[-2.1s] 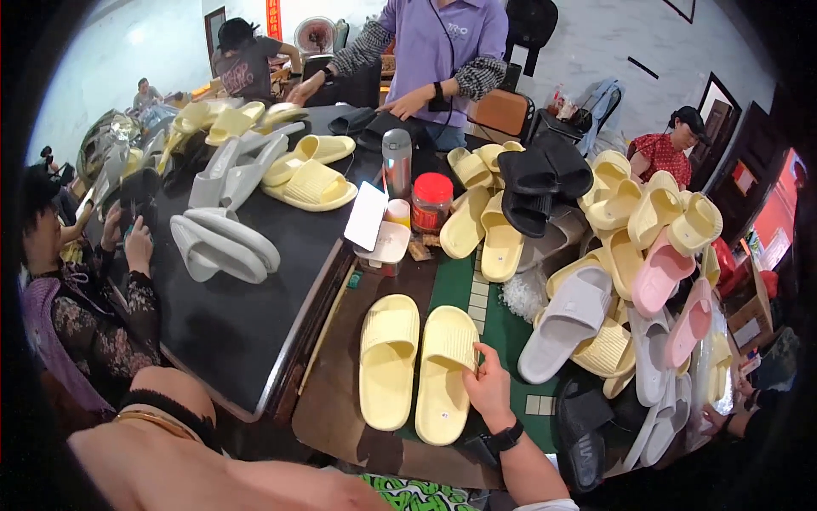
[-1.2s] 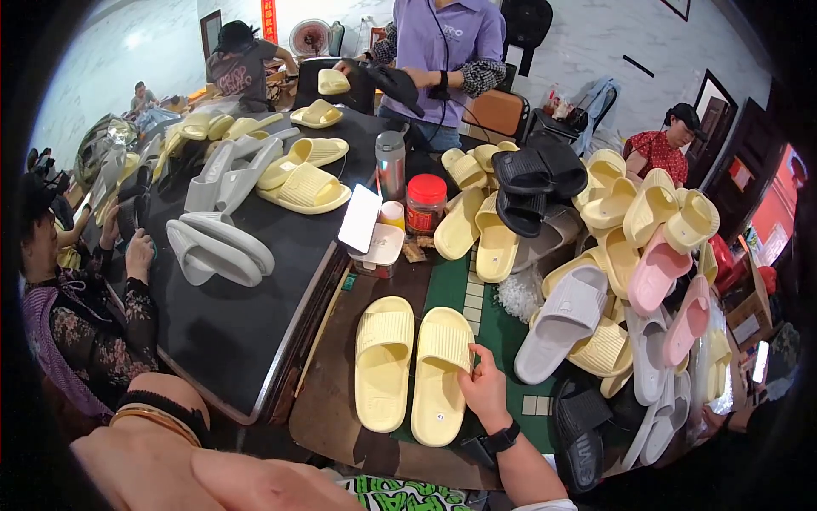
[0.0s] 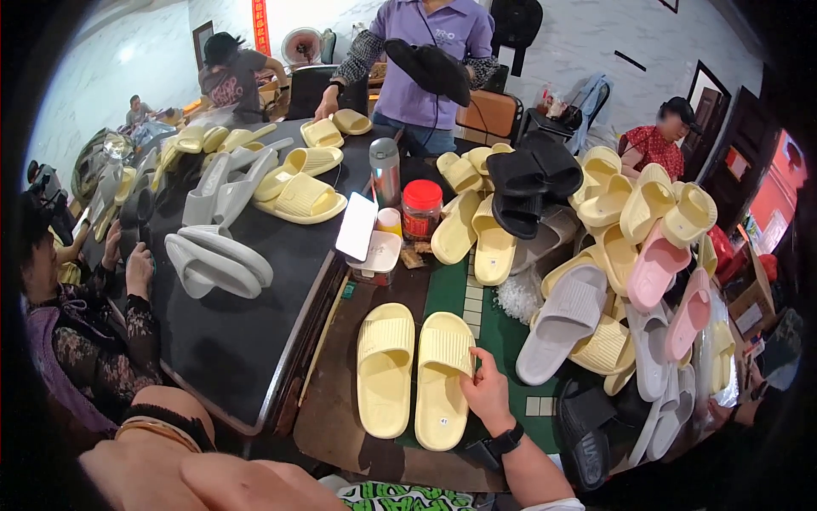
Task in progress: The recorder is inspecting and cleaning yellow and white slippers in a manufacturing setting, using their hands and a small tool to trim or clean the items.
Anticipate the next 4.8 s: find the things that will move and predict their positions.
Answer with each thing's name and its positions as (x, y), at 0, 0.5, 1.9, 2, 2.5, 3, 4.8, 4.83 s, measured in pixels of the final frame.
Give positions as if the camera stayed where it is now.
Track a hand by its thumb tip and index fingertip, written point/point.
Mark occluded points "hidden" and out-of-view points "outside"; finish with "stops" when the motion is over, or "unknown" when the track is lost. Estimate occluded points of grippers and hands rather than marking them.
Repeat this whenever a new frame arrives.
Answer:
left hand: (129, 472)/(105, 442) (151, 507)/(128, 488) (425, 412)/(430, 407) (424, 408)/(428, 408) (397, 348)/(409, 357) (385, 399)/(369, 403) (398, 372)/(397, 359) (398, 367)/(396, 352)
right hand: (464, 377)/(474, 351) (464, 375)/(474, 351) (429, 387)/(420, 386) (431, 384)/(425, 377) (430, 403)/(430, 400) (429, 430)/(431, 426) (470, 358)/(471, 346) (473, 354)/(476, 342)

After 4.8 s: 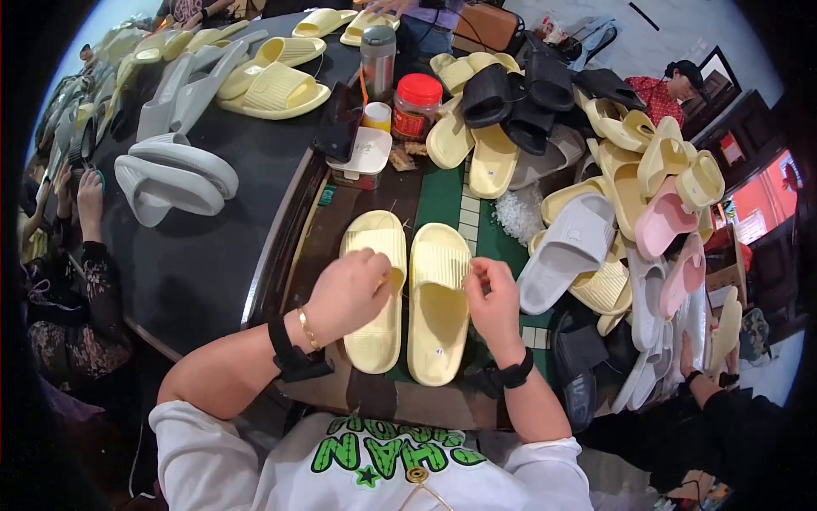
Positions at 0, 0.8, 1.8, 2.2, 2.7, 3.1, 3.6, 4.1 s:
yellow left-foot slipper: (374, 291) (364, 339) (364, 347) stops
yellow right-foot slipper: (439, 303) (428, 343) (422, 347) stops
thin clear plastic tag fastener: hidden (368, 248) (412, 262) stops
left hand: (387, 289)/(385, 272) (370, 264)/(357, 260) (396, 272)/(396, 266) stops
right hand: (471, 277)/(474, 262) (467, 284)/(473, 279) (444, 248)/(441, 241) (420, 263)/(414, 257) (421, 267)/(416, 254) (415, 271)/(412, 255) (410, 272)/(410, 264) (421, 266)/(419, 265)

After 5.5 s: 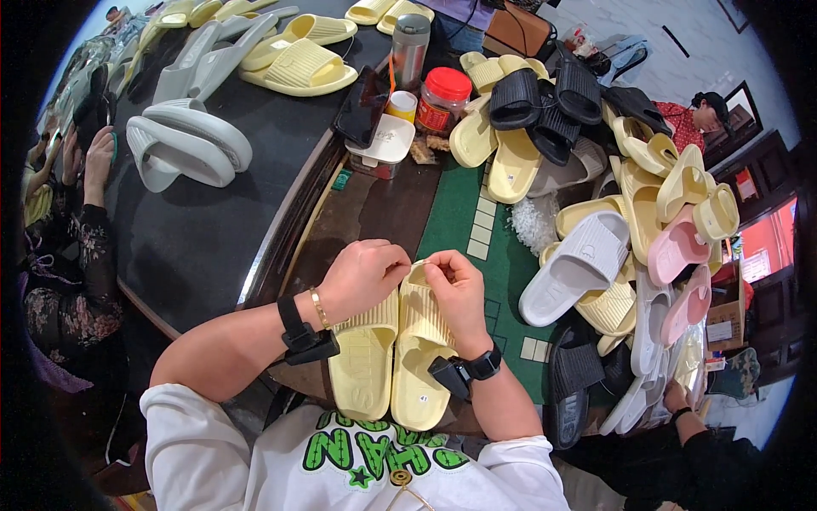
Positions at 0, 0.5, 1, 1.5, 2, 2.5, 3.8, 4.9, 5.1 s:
yellow left-foot slipper: (364, 339) (364, 339) (364, 339) (364, 339) (364, 339) (364, 339) (368, 338) (685, 344) (655, 355)
yellow right-foot slipper: (424, 346) (424, 346) (424, 346) (424, 346) (424, 346) (424, 346) (455, 339) (707, 352) (675, 355)
left hand: (403, 269)/(403, 265) (404, 273)/(403, 271) (403, 272)/(401, 269) (399, 270)/(399, 267) (402, 270)/(400, 267) (403, 273)/(400, 270) (398, 272)/(401, 243) (384, 258)/(389, 248) (401, 269)/(406, 251)
right hand: (428, 266)/(426, 265) (421, 269)/(419, 270) (416, 274)/(416, 274) (414, 275)/(415, 275) (415, 276)/(416, 276) (416, 277)/(415, 276) (403, 355)/(442, 348) (695, 355)/(696, 348) (668, 368)/(668, 366)

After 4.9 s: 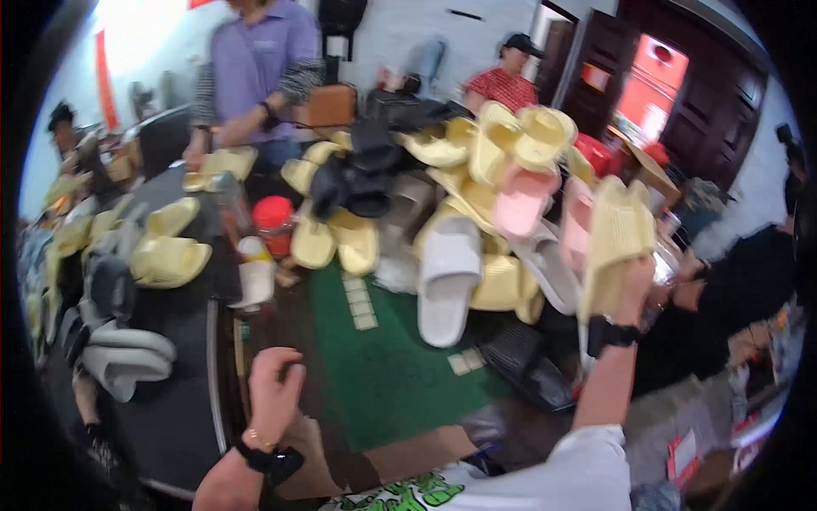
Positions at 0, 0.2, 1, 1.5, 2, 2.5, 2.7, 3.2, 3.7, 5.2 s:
yellow left-foot slipper: (605, 249) (597, 276) (593, 285) (591, 282) (590, 290) stops
yellow right-foot slipper: (631, 236) (613, 261) (610, 271) (613, 274) (615, 291) stops
white left-foot slipper: (124, 367) (124, 367) (124, 367) (120, 364) (176, 399) (310, 389) (310, 389) (315, 394) (339, 392) (270, 388)
white right-foot slipper: (134, 341) (134, 341) (134, 341) (136, 345) (191, 381) (342, 383) (342, 383) (353, 379) (383, 377) (334, 390)
left hand: (293, 370)/(291, 360) (307, 370)/(303, 356) (127, 349)/(113, 355) (137, 330)/(119, 341) (204, 415)/(176, 375) (351, 431)/(306, 398) (352, 433)/(310, 401) (323, 435)/(305, 399) (333, 431)/(341, 399) (279, 436)/(269, 420)
right hand: (622, 248)/(620, 242) (616, 274)/(617, 272) (611, 271)/(608, 268) (626, 283)/(631, 270) (524, 335)/(523, 318) (374, 406)/(376, 390) (354, 401)/(353, 395) (360, 394)/(362, 398) (380, 398)/(377, 393) (368, 394)/(368, 384)

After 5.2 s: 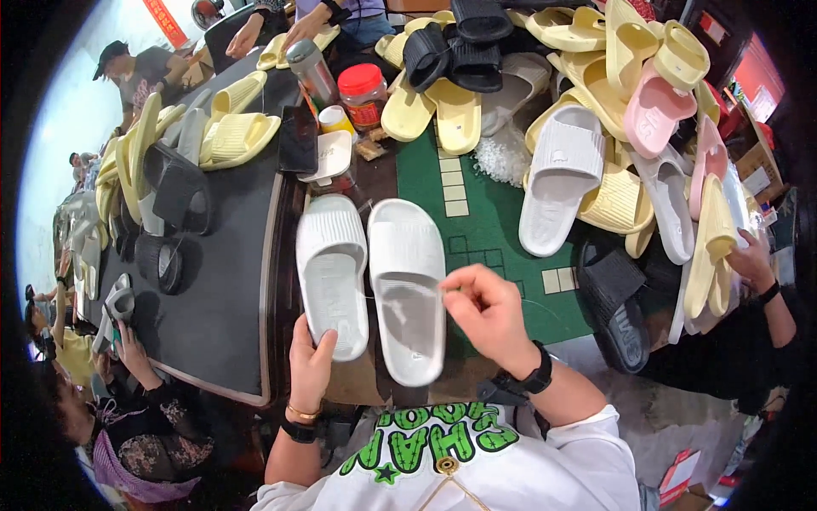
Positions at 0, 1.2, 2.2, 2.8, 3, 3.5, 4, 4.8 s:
white left-foot slipper: (333, 276) (387, 294) stops
white right-foot slipper: (407, 290) (456, 290) (447, 290) stops
thin clear plastic tag fastener: hidden hidden hidden hidden hidden (313, 271) (335, 266) hidden
left hand: (333, 332)/(326, 313) (382, 360)/(358, 329) (449, 343)/(452, 332) (442, 325)/(450, 321) (395, 303)/(404, 301) (345, 289)/(360, 289) (375, 307)/(380, 315) (378, 338)/(370, 346)
right hand: (446, 300)/(449, 287) (487, 287)/(496, 252) (417, 326)/(403, 310) (439, 304)/(436, 269) (445, 325)/(440, 312) (457, 317)/(453, 314) (441, 358)/(441, 354) (449, 389)/(463, 387)

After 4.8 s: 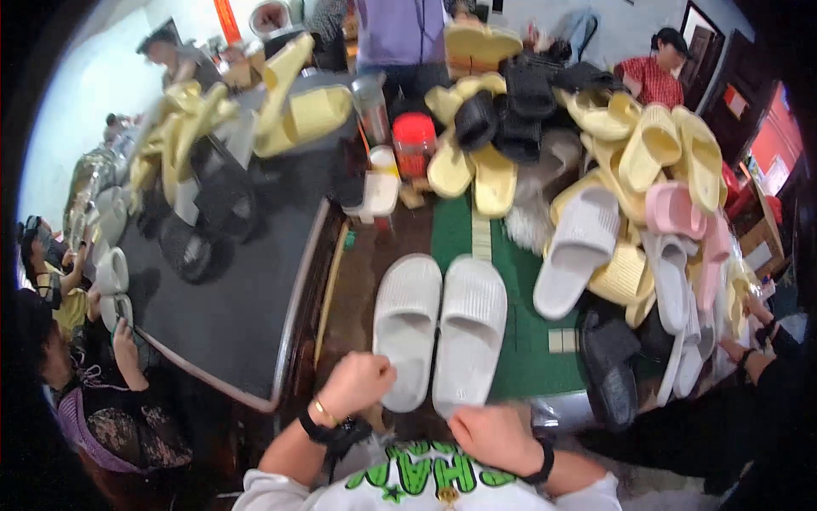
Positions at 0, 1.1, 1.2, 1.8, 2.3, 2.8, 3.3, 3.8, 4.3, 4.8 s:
left hand: (392, 369)/(382, 375) (400, 338)/(391, 347) (402, 336)/(393, 345) (393, 281)/(387, 279) (424, 275)/(404, 267) (411, 263)/(407, 262) (449, 260)/(444, 259) (437, 242)/(432, 246) (421, 231)/(417, 235) (462, 281)/(457, 280)
right hand: (451, 423)/(464, 424) (460, 379)/(471, 381) (460, 375)/(471, 376) (464, 341)/(472, 342) (464, 341)/(472, 342) (460, 337)/(471, 340) (466, 350)/(471, 340) (454, 343)/(463, 329) (462, 342)/(472, 325) (466, 346)/(478, 319)

